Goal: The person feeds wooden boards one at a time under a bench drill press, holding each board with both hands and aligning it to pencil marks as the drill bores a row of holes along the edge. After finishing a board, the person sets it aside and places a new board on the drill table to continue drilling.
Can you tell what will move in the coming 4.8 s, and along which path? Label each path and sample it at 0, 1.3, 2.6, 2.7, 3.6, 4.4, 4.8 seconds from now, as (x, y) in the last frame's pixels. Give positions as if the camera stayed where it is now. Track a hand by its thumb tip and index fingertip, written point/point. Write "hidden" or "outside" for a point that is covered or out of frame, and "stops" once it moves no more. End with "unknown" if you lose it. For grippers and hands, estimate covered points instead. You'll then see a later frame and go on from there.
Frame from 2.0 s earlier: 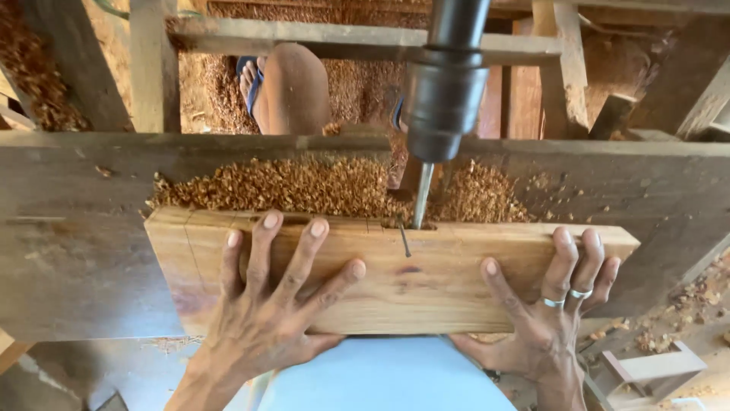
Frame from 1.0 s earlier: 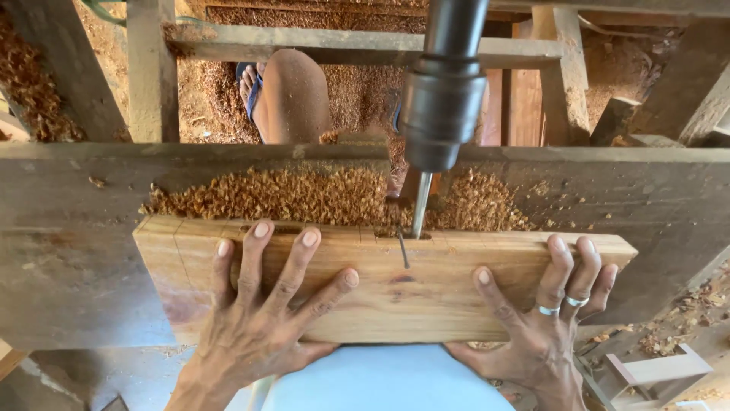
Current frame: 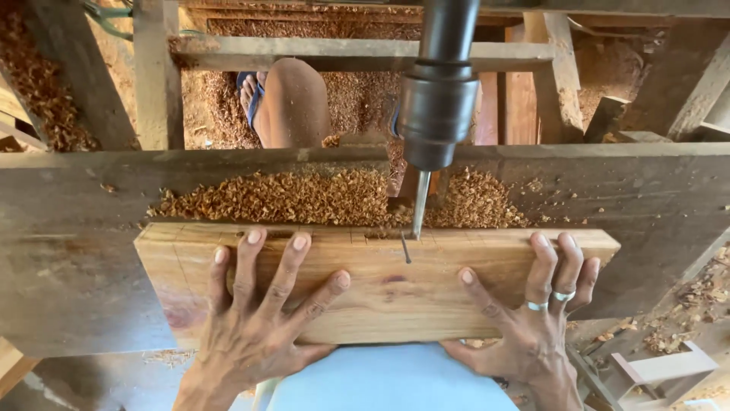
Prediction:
light wooden board with slots: (378, 284) (403, 278) (403, 282) (405, 281) (409, 279) (398, 282) (407, 284)
left hand: (336, 354)/(346, 281) (350, 346)/(364, 268) (356, 352)/(367, 275) (354, 360)/(350, 263) (275, 277)/(214, 201) (262, 275)/(206, 215) (272, 281)/(218, 216)
right hand: (441, 344)/(458, 274) (457, 346)/(463, 271) (455, 350)/(458, 273) (452, 355)/(457, 273) (519, 300)/(612, 232) (519, 292)/(609, 222) (525, 290)/(613, 221)

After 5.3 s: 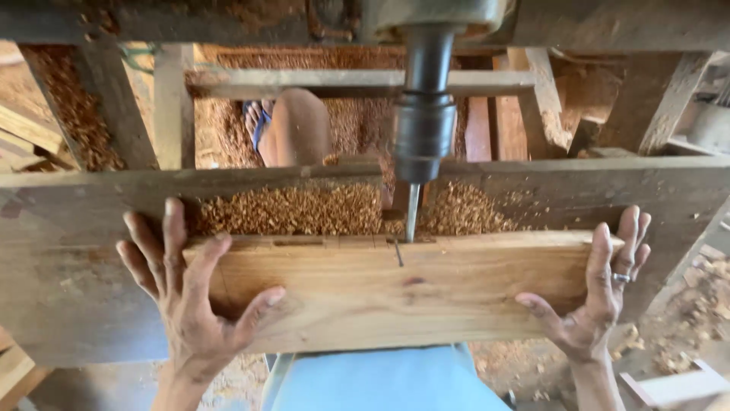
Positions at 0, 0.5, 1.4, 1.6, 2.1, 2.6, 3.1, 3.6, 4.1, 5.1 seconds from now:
light wooden board with slots: (401, 291) (404, 298) (408, 281) (407, 280) (403, 287) (403, 378) (319, 408) (318, 324) (314, 301) (307, 297)
left hand: (278, 290)/(225, 234) (278, 296)/(220, 240) (288, 281)/(236, 228) (284, 284)/(230, 232) (268, 284)/(216, 236) (261, 358)/(208, 330) outside (339, 387)/(329, 310) (330, 371)/(301, 300) (336, 360)/(318, 279)
right hand: (520, 298)/(602, 227) (517, 300)/(594, 228) (527, 291)/(607, 219) (525, 288)/(604, 216) (516, 289)/(590, 219) (509, 368)/(576, 294) (436, 367)/(504, 299) (415, 377)/(465, 292) (426, 361)/(456, 289) (424, 361)/(449, 288)

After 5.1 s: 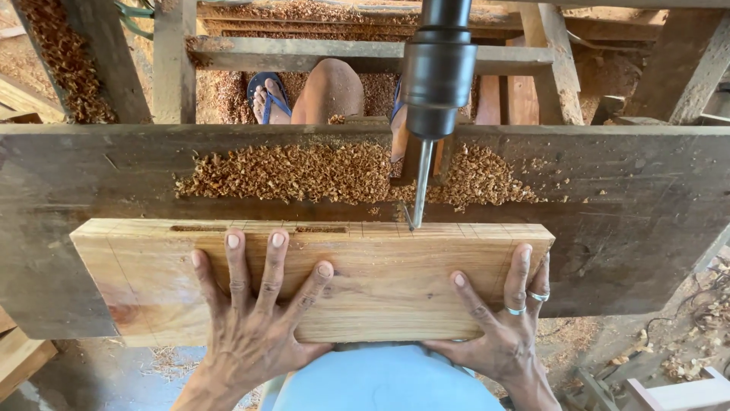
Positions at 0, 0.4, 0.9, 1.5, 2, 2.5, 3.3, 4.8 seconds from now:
left hand: (340, 345)/(326, 266) (342, 346)/(325, 265) (345, 343)/(326, 264) (346, 339)/(327, 262) (349, 336)/(329, 258) (344, 335)/(326, 255) (345, 356)/(331, 277) (341, 325)/(331, 256)
right hand: (425, 350)/(454, 281) (425, 348)/(454, 279) (424, 347)/(454, 276) (420, 341)/(454, 274) (422, 340)/(454, 275) (421, 339)/(455, 272) (420, 349)/(456, 292) (419, 336)/(453, 270)

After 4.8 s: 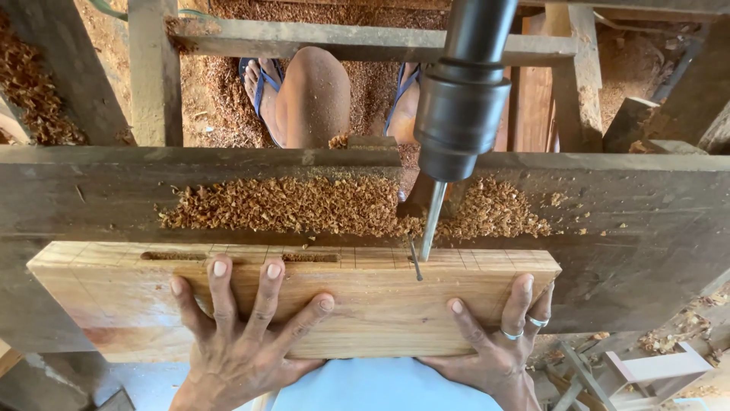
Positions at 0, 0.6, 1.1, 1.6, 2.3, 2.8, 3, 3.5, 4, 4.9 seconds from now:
light wooden board with slots: (299, 301) (295, 300) (298, 300) (296, 318) (288, 312) (288, 308) (286, 307) (287, 305) (286, 305) (284, 321)
left hand: (337, 354)/(328, 293) (338, 355)/(330, 293) (334, 356)/(331, 291) (335, 377)/(324, 311) (331, 370)/(321, 308) (331, 364)/(320, 302) (331, 358)/(320, 299) (327, 363)/(318, 301) (329, 361)/(318, 297) (322, 378)/(312, 318)
right hand: (415, 358)/(453, 299) (417, 360)/(452, 298) (419, 359)/(455, 298) (414, 370)/(449, 318) (406, 371)/(445, 312) (410, 363)/(443, 306) (410, 363)/(442, 305) (412, 358)/(442, 304) (410, 361)/(444, 301) (406, 374)/(437, 318)

